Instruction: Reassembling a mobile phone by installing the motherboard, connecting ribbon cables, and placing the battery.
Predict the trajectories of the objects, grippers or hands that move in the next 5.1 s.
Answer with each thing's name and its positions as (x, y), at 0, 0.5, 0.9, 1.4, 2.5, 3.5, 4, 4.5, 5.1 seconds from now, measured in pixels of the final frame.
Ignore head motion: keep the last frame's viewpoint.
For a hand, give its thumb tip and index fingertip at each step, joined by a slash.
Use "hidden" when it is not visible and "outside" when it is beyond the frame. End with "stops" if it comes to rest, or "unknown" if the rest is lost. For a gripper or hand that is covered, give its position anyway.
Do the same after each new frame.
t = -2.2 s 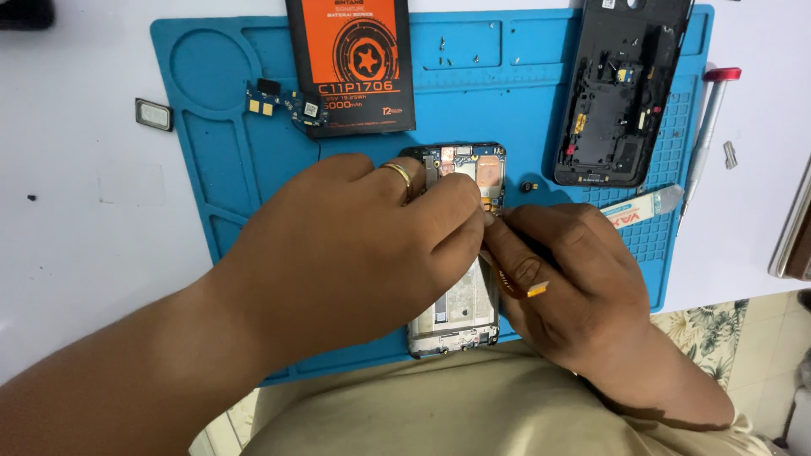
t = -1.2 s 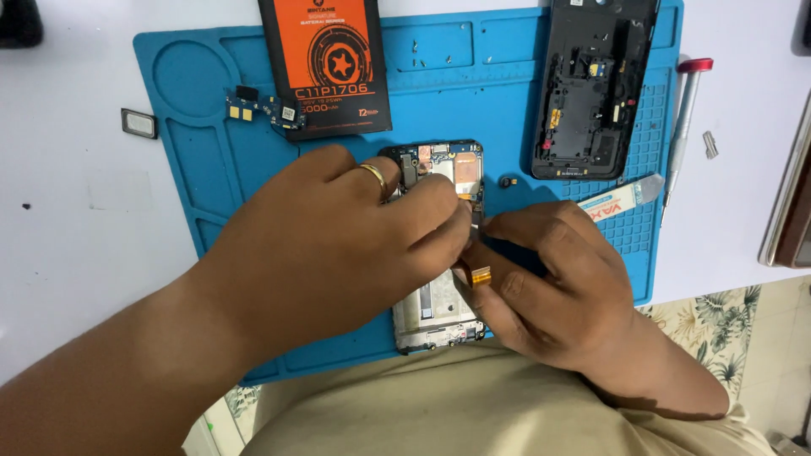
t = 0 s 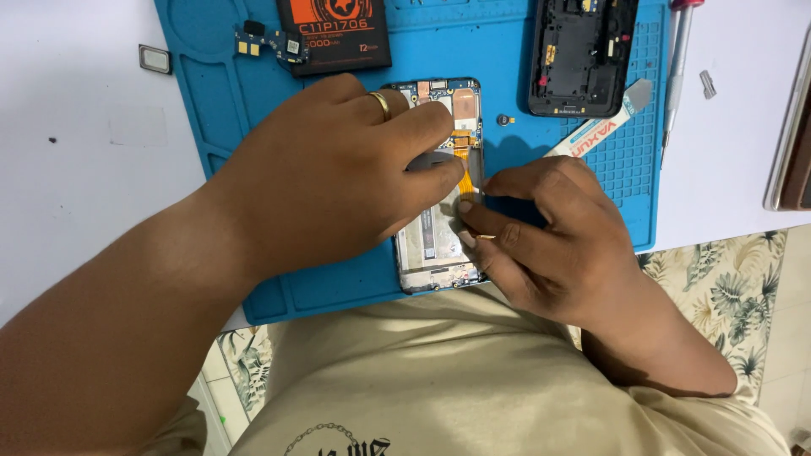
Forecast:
open phone chassis: (438, 186) (434, 184) (430, 183) (436, 186) (428, 193) (414, 196) (423, 191) (419, 187) (423, 203)
orange ribbon cable: (465, 187) (465, 172) (464, 186) (468, 189) (462, 174) (429, 167) (427, 169) (427, 166) (437, 170)
left hand: (435, 164)/(424, 177) (449, 210)/(432, 223) (442, 244)/(440, 241) (445, 249)/(435, 249) (371, 239)/(470, 121) (364, 276)/(347, 202) (372, 269)/(352, 203) (376, 259)/(351, 200) (378, 250)/(401, 196)
right hand: (472, 234)/(464, 216) (473, 271)/(472, 251) (471, 304)/(473, 262) (580, 188)/(582, 161) (460, 281)/(502, 179) (393, 263)/(397, 186) (434, 232)/(461, 166) (448, 210)/(481, 145) (515, 108)/(490, 104)

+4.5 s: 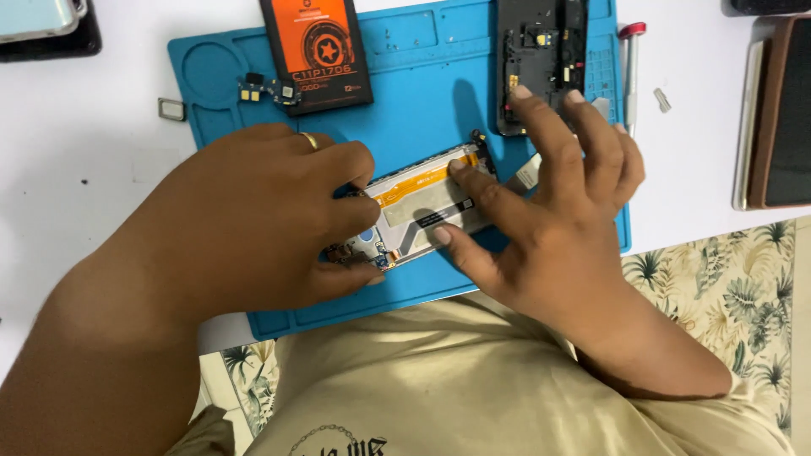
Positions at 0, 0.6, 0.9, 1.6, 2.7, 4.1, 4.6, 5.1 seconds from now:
open phone chassis: (408, 205) (413, 220) (407, 224) (408, 221) (402, 220) stops
small vibration motor: (478, 134) hidden hidden (489, 191) (468, 196) stops
left hand: (373, 271)/(349, 220) (375, 264)/(393, 214) (373, 260)/(395, 213) (380, 262)/(421, 221) (374, 252)/(418, 219) (377, 252)/(411, 220) (376, 256)/(413, 220) (375, 261)/(411, 220)
right hand: (433, 224)/(460, 166) (489, 133)/(466, 131) (508, 128)/(509, 148) (512, 196)/(492, 182) (497, 213)/(477, 204) (500, 215)/(475, 202) (500, 220)/(472, 205) (506, 215)/(480, 212)

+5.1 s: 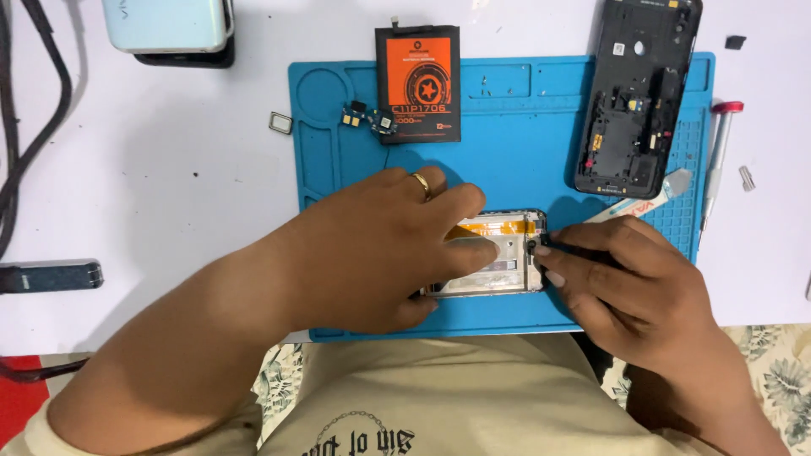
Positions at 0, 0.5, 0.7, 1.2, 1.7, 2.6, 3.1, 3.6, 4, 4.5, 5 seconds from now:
small blue circuit board with antenna wire: (369, 118) (377, 114) (380, 112) (464, 144) (525, 218) (527, 232) (526, 229) (557, 238) (538, 238) stops
left hand: (432, 289)/(473, 256) (350, 159)/(376, 104) (350, 136)/(373, 100) (447, 175)/(451, 146) (507, 254)/(499, 228) (522, 243)/(502, 267) (523, 242)/(502, 258) (476, 236)/(484, 173) (471, 226)/(484, 213) (465, 225)/(474, 227) (466, 226)/(471, 233)
right hand: (570, 270)/(544, 262) (588, 267)/(580, 251) (585, 267)/(576, 251) (623, 245)/(618, 229) (537, 228)/(548, 203) (539, 229)/(537, 208) (537, 232)/(540, 205) (572, 233)/(564, 212) (555, 232)/(548, 215) (550, 232)/(544, 212) (536, 242)/(542, 223)

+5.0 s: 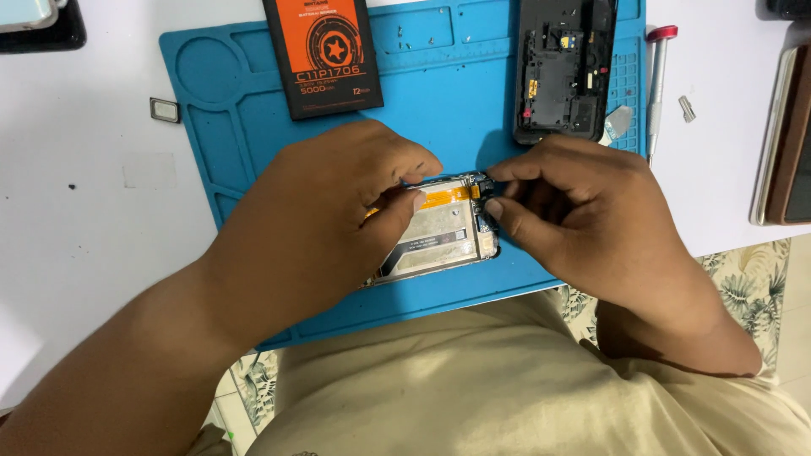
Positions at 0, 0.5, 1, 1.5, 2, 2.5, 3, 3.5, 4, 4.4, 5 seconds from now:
open phone chassis: (413, 231) (413, 233) (415, 237) (430, 242) (449, 246) (440, 233) (436, 235) (434, 240) stops
small blue circuit board with antenna wire: (485, 200) (483, 202) (483, 203) (483, 206) (484, 224) stops
left hand: (408, 198)/(415, 205) (412, 193)/(432, 190) (422, 198)/(445, 171) (449, 194)/(473, 198) (467, 206)/(489, 212) (430, 220)/(497, 143) (446, 215)/(519, 130) (447, 218)/(520, 139) (450, 216)/(518, 146) (445, 214)/(517, 149) (454, 208)/(473, 204)
right hand: (489, 204)/(491, 182) (486, 207)/(487, 185) (488, 214)/(484, 190) (487, 211)/(489, 198) (488, 215)/(489, 193) (495, 196)/(494, 196) (495, 199)/(492, 197) (493, 194)/(491, 198) (502, 196)/(498, 206) (498, 190)/(510, 193) (488, 202)/(488, 203)

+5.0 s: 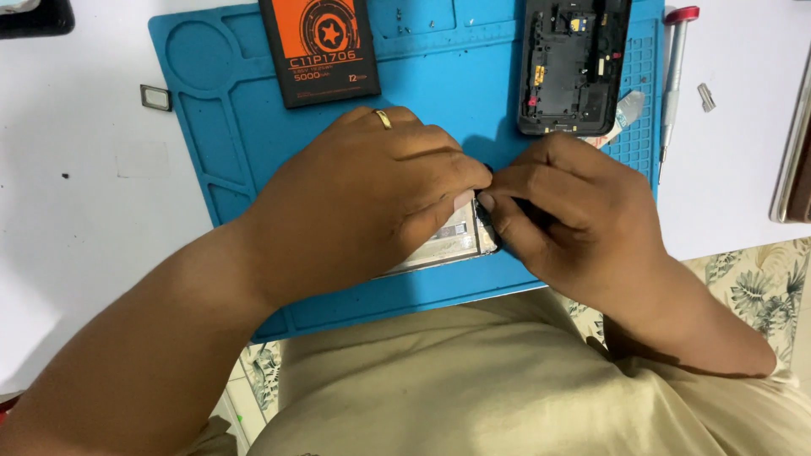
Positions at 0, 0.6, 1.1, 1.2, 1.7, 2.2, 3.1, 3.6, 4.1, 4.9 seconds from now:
open phone chassis: (433, 236) (423, 240) (427, 230) (426, 229) (431, 227) (433, 226) (421, 237) (417, 231) stops
small blue circuit board with antenna wire: (484, 210) (481, 186) (486, 179) (485, 178) (485, 173) (487, 184) (481, 209) stops
left hand: (454, 199)/(474, 196) (443, 181)/(468, 184) (448, 178)/(469, 171) (451, 178)/(468, 168) (441, 180)/(461, 176) (429, 174)/(454, 176) (432, 184)/(439, 192) (427, 180)/(442, 189) (402, 170)/(426, 197) (408, 175)/(456, 170)
right hand: (491, 194)/(490, 195) (489, 206)/(472, 196) (489, 208)/(476, 197) (489, 205)/(473, 195) (494, 209)/(477, 192) (486, 207)/(489, 169) (487, 189)/(473, 165) (484, 189)/(469, 171) (486, 186)/(472, 176) (493, 186)/(476, 174)

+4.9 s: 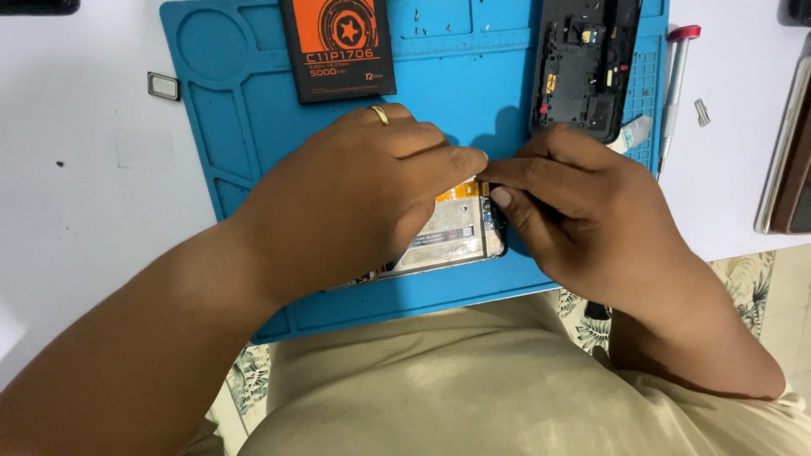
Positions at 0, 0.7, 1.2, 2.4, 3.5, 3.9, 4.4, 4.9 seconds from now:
open phone chassis: (422, 231) (425, 230) (426, 230) (431, 229) (447, 218) stops
small blue circuit board with antenna wire: (490, 210) (491, 206) (491, 206) (495, 204) (501, 201) stops
silver screwdriver with red cap: (674, 94) (674, 94) (674, 94) (674, 94) (660, 167) (619, 169) stops
left hand: (419, 174)/(467, 172) (425, 189)/(424, 198) (415, 184)/(414, 203) (443, 177)/(462, 171) (453, 256)/(490, 230) (444, 265)/(481, 223) stops
right hand: (503, 189)/(486, 176) (507, 176)/(480, 173) (503, 175)/(479, 170) (505, 204)/(500, 202) (592, 185)/(646, 159) (548, 190)/(594, 165) stops

